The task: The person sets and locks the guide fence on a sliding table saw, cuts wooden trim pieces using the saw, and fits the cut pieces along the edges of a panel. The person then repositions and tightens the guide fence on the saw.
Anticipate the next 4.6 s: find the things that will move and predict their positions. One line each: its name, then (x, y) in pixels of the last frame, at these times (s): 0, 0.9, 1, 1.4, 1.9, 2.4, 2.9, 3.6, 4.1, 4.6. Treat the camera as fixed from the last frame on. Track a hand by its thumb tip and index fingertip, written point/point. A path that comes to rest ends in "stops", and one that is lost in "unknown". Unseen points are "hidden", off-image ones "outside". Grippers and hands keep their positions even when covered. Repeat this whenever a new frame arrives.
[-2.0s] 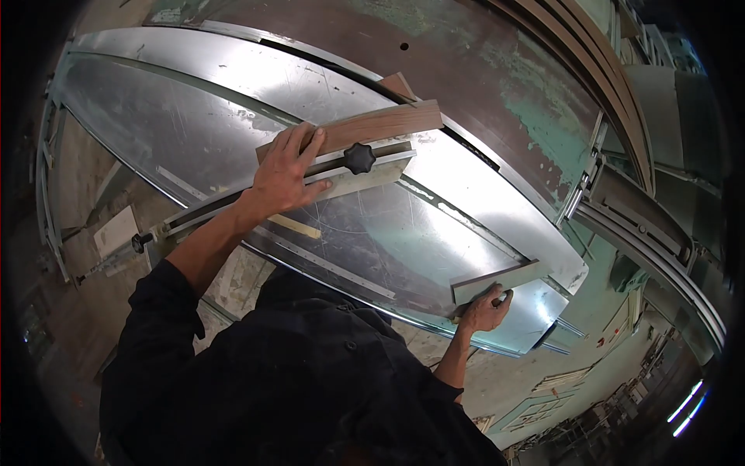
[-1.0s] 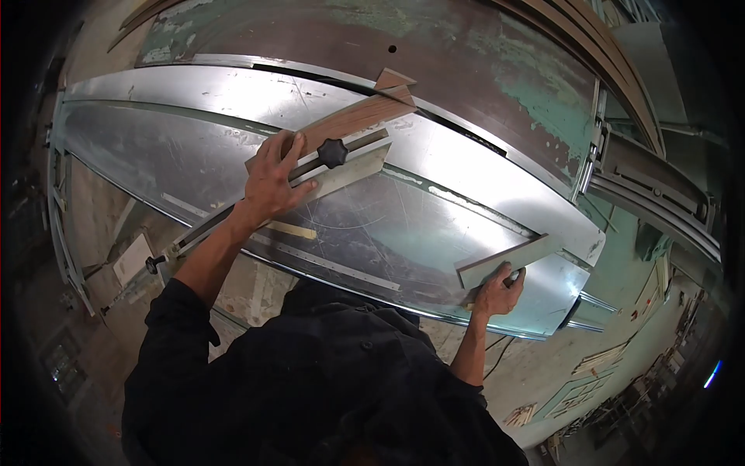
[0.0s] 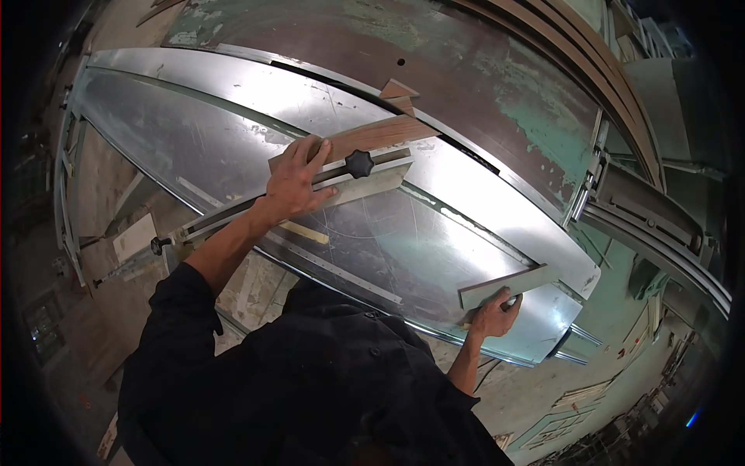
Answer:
wood-grain mitred trim piece: (355, 139) (377, 147) (378, 149) (377, 147) (362, 139) (347, 133) (339, 129) (254, 136) (408, 227) (410, 222)
green-backed mitred trim piece: (506, 285) (517, 293) (519, 294) (517, 292) (509, 286) (502, 280) (496, 277) (495, 278) (502, 272) (500, 265)
metal sliding saw table with guide fence: (353, 210) (366, 216) (367, 217) (367, 216) (357, 210) (346, 205) (337, 201) (335, 205) (347, 181) (347, 181)
left hand: (331, 191)/(327, 143) (348, 205)/(352, 152) (348, 205)/(354, 153) (348, 202)/(351, 153) (335, 193)/(334, 145) (321, 185)/(320, 138) (312, 181)/(314, 134) (216, 145)/(220, 148) (367, 224)/(368, 220) (380, 233)/(379, 220)
right hand: (508, 290)/(519, 294) (519, 298)/(528, 299) (519, 298)/(528, 300) (518, 297)/(527, 299) (509, 291)/(521, 294) (500, 285)/(514, 288) (496, 281)/(511, 284) (497, 283)/(509, 284) (505, 279)/(516, 279) (492, 259)/(518, 269)

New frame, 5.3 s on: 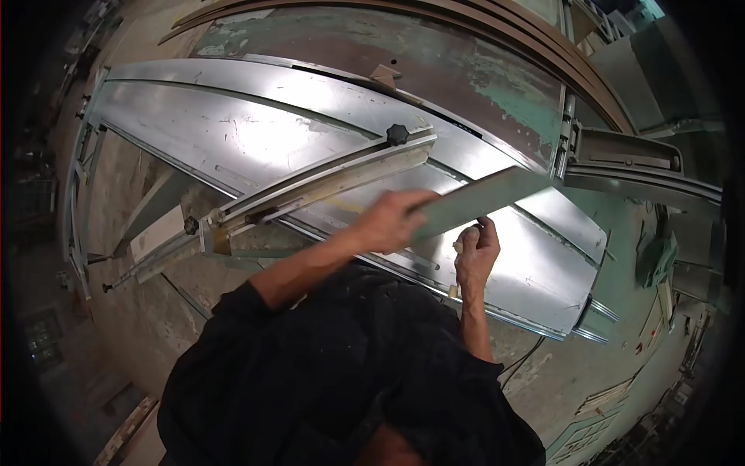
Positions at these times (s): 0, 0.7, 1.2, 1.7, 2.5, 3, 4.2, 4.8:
green-backed mitred trim piece: (475, 202) (369, 124) (374, 130) (395, 123) (394, 121) (394, 119) (369, 113) (335, 125)
metal sliding saw table with guide fence: (378, 181) (378, 181) (386, 203) (386, 207) (384, 209) (384, 197) (366, 178) (373, 174)
left hand: (424, 218)/(437, 197) (330, 137)/(343, 122) (349, 173)/(349, 130) (371, 168)/(374, 126) unknown
right hand: (471, 223)/(477, 213) (503, 252)/(506, 253) (503, 253)/(506, 255) (502, 253)/(507, 256) (501, 249)/(504, 254) (497, 244)/(501, 246) (482, 227)/(485, 231) (481, 218)/(480, 218)

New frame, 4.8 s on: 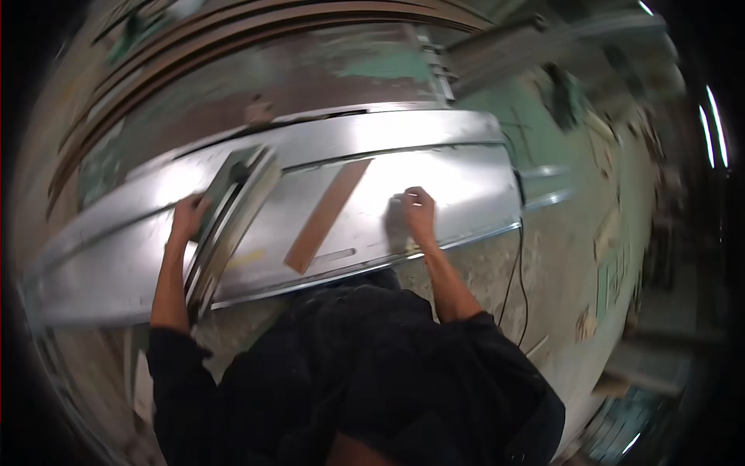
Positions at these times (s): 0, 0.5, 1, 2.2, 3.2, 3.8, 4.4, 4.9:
wood-grain mitred trim piece: (327, 214) (327, 214) (344, 192) (304, 349) outside outside outside outside
green-backed mitred trim piece: (221, 190) (223, 247) (352, 226) (301, 387) outside (393, 459) (458, 352) (441, 365)
left hand: (206, 200)/(204, 195) (218, 265)/(220, 267) (341, 240)/(333, 238) (331, 391)/(313, 380) outside (386, 462)/(381, 457) (449, 359)/(452, 348) (439, 369)/(437, 366)
right hand: (401, 194)/(400, 194) (407, 203)/(402, 199) (467, 264)/(463, 265) (315, 379)/(293, 366) outside outside outside outside

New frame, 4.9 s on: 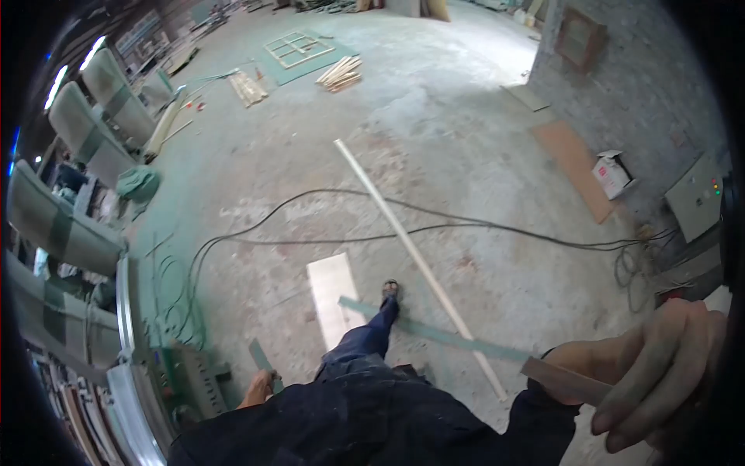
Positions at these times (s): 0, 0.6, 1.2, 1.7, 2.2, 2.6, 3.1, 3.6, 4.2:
wood-grain mitred trim piece: (588, 390) (527, 32) (458, 30) (460, 18) (465, 14) (451, 3) outside outside outside
green-backed mitred trim piece: (264, 366) (353, 127) (437, 36) (435, 14) (425, 6) (419, 4) outside outside outside
left hand: (273, 366)/(273, 367) (358, 124)/(359, 135) (439, 40)/(430, 36) (440, 12)/(438, 15) (431, 6)/(428, 8) (422, 4)/(420, 5) outside outside outside
right hand: (633, 440)/(649, 420) (548, 36)/(532, 14) (451, 28)/(448, 32) (457, 17)/(457, 21) (463, 13)/(463, 15) (450, 2)/(451, 4) outside outside outside

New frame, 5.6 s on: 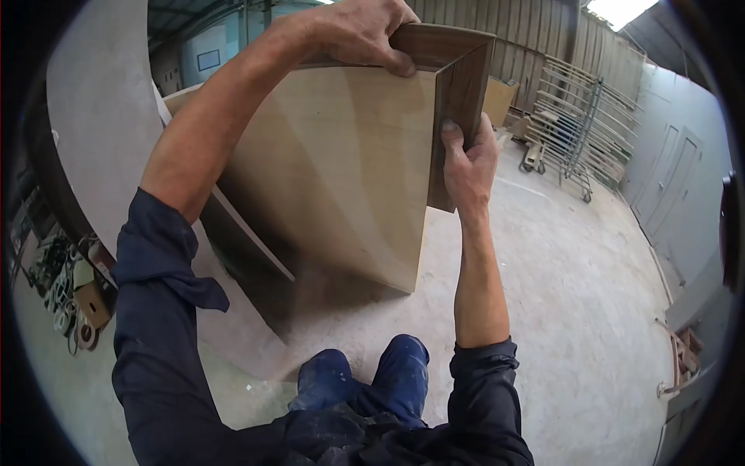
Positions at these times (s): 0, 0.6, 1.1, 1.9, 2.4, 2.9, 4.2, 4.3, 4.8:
wood-grain mitred trim piece: (459, 122) (457, 126) (458, 126) (457, 129) (452, 140) (448, 149) hidden hidden hidden
left hand: (408, 70)/(410, 54) (402, 70)/(404, 54) (403, 72)/(403, 55) (393, 75)/(390, 55) unknown

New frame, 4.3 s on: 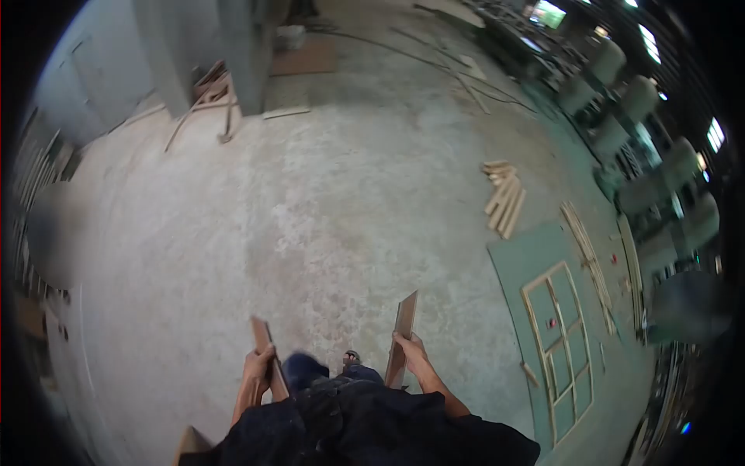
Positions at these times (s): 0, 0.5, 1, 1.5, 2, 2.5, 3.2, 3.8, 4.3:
wood-grain mitred trim piece: (400, 339) (384, 180) (352, 89) (318, 90) (307, 108) (317, 59) (389, 22) (424, 16) (453, 16)
green-backed mitred trim piece: (270, 359) (263, 150) (285, 75) (269, 99) (267, 112) (269, 69) (335, 27) (388, 10) (419, 9)
square beige panel with printed logos: (286, 103) (286, 103) (286, 103) (286, 103) (287, 99) (294, 63) (364, 27) (409, 16) (439, 15)
left hand: (270, 344)/(272, 348) (274, 144)/(259, 142) (292, 74)/(282, 75) (274, 98)/(270, 101) (271, 111)/(267, 114) (274, 68)/(270, 72) (341, 26)/(338, 31) (392, 10)/(389, 13) (424, 10)/(422, 12)
right hand: (393, 332)/(394, 333) (376, 176)/(379, 181) (345, 89)/(349, 91) (313, 89)/(316, 91) (305, 107)/(308, 108) (314, 58)/(314, 62) (385, 21)/(385, 23) (423, 15)/(421, 17) (453, 15)/(451, 16)

